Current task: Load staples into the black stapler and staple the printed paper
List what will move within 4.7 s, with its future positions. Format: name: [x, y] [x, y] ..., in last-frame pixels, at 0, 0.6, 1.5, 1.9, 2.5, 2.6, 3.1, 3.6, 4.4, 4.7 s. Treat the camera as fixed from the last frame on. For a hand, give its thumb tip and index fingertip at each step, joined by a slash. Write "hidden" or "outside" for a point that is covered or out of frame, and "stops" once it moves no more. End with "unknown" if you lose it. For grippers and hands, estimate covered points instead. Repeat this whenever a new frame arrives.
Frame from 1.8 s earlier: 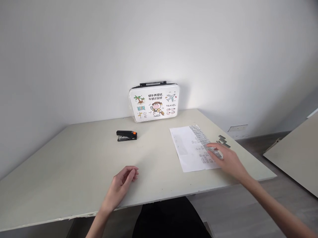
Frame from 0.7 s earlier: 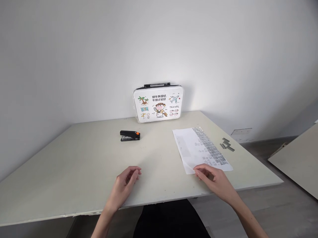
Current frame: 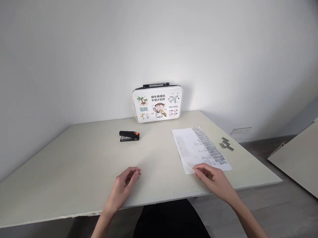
printed white paper: [199, 150] [187, 158] [129, 183] [128, 184] [128, 184] [125, 183] [125, 182] [125, 182] [125, 181] [125, 179]
bunch of staple strips: [226, 144] [226, 144] [226, 144] [226, 144] [226, 144] [226, 144] [226, 144] [136, 139] [142, 139] [142, 139]
left hand: [138, 172]/[140, 173] [137, 172]/[140, 172] [116, 179]/[115, 164] [116, 181]/[117, 168] [115, 181]/[116, 169] [113, 180]/[115, 168] [112, 177]/[113, 167] [110, 175]/[112, 168] [112, 176]/[113, 166] [113, 174]/[115, 166]
right hand: [196, 170]/[194, 174] [190, 182]/[187, 167] [205, 137]/[208, 135] [153, 135]/[154, 131] [131, 137]/[132, 134] unknown

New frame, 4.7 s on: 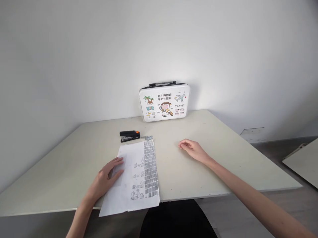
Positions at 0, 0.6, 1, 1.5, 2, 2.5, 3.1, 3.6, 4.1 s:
black stapler with orange button: [130, 136] [130, 136] [132, 134] [130, 131] [172, 146] [184, 155] stops
left hand: [121, 170]/[123, 162] [119, 158]/[117, 152] [128, 133]/[126, 128] [125, 131]/[127, 130] [166, 147]/[167, 142] [179, 159]/[177, 150] [171, 160]/[169, 159] [143, 137]/[144, 136] [142, 132]/[143, 132]
right hand: [182, 145]/[180, 148] [182, 145]/[180, 147] [182, 145]/[179, 147] [182, 145]/[179, 147] [186, 137]/[183, 139] [184, 138]/[183, 142] [184, 139]/[182, 146] stops

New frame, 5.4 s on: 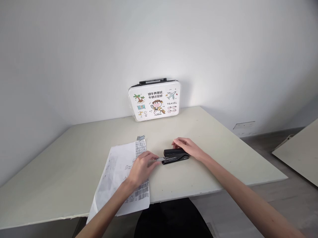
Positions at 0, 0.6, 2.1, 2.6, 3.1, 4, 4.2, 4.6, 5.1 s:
black stapler with orange button: [176, 155] [176, 156] [181, 168] [185, 170] [184, 171] [183, 172] [183, 172] [186, 171] [192, 168]
printed white paper: [124, 178] [124, 178] [139, 174] [147, 172] [152, 166] stops
left hand: [160, 161]/[160, 159] [169, 162]/[166, 156] [165, 199]/[156, 169] [175, 194]/[172, 172] [181, 187]/[176, 166] [182, 184]/[177, 163] [182, 184]/[178, 163] [182, 184]/[177, 163] [183, 185]/[173, 158]
right hand: [175, 140]/[174, 147] [179, 134]/[175, 143] [177, 151]/[179, 159] [180, 155]/[183, 164] [168, 155]/[169, 163] [167, 158]/[167, 163] [168, 159]/[167, 163] [172, 160]/[167, 155] [172, 162]/[167, 153]

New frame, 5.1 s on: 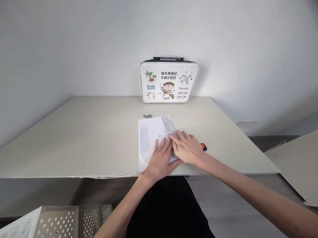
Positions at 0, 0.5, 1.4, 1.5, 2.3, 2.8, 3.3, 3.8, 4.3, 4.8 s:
black stapler with orange button: [194, 150] [190, 149] [201, 148] [200, 148] [203, 130] [199, 129] [174, 143] [174, 144] [173, 147] [172, 150]
printed white paper: [160, 142] [158, 141] [148, 147] [148, 147] [222, 136] [220, 139] stops
left hand: [184, 162]/[178, 139] [181, 163]/[176, 141] [152, 165]/[153, 144] [144, 162]/[146, 143] [215, 147]/[217, 136] [151, 116]/[153, 114] [135, 121]/[138, 115] [154, 142]/[154, 133] [143, 137]/[150, 135] [146, 140]/[151, 136]
right hand: [175, 142]/[171, 135] [186, 136]/[183, 147] [200, 150]/[198, 147] [199, 150]/[198, 147] [202, 131]/[202, 128] [197, 129]/[197, 129] [174, 143]/[173, 141] [189, 139]/[182, 137] [180, 151]/[174, 149] [177, 157]/[167, 158]

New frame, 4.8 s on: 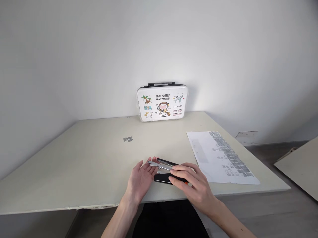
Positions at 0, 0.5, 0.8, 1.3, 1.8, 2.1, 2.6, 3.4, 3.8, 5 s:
black stapler with orange button: [171, 173] [172, 169] [177, 164] [171, 161] [149, 142] [133, 142] [127, 141] stops
short silver staple strip: hidden hidden [143, 171] [138, 171] [133, 170] [133, 171] [133, 171] hidden hidden [235, 146]
left hand: [146, 162]/[151, 157] [154, 161]/[155, 158] [145, 162]/[147, 156] [157, 169]/[157, 158] [129, 163]/[132, 158] [128, 164]/[131, 158] [124, 164]/[130, 156] [128, 163]/[133, 156] [128, 164]/[133, 158] [129, 165]/[130, 158]
right hand: [178, 179]/[167, 182] [180, 175]/[169, 175] [186, 170]/[178, 167] [171, 165]/[172, 159] [149, 144]/[151, 140] [133, 144]/[135, 140] [129, 156]/[129, 151] [204, 143]/[204, 140] [236, 148]/[236, 146] [160, 177]/[156, 183]

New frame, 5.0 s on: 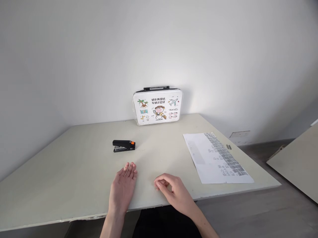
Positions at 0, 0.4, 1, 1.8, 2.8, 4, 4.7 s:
printed white paper: [215, 157] [215, 157] [215, 157] [150, 191] [107, 193] [108, 189] [107, 183]
left hand: [126, 170]/[128, 164] [126, 170]/[127, 164] [126, 170]/[127, 164] [160, 187]/[160, 167] [100, 168]/[100, 160] [130, 163]/[127, 151] [127, 141]/[127, 139]
right hand: [158, 182]/[154, 188] [157, 182]/[154, 188] [198, 166]/[195, 159] [181, 188]/[176, 170] [198, 167]/[195, 159] stops

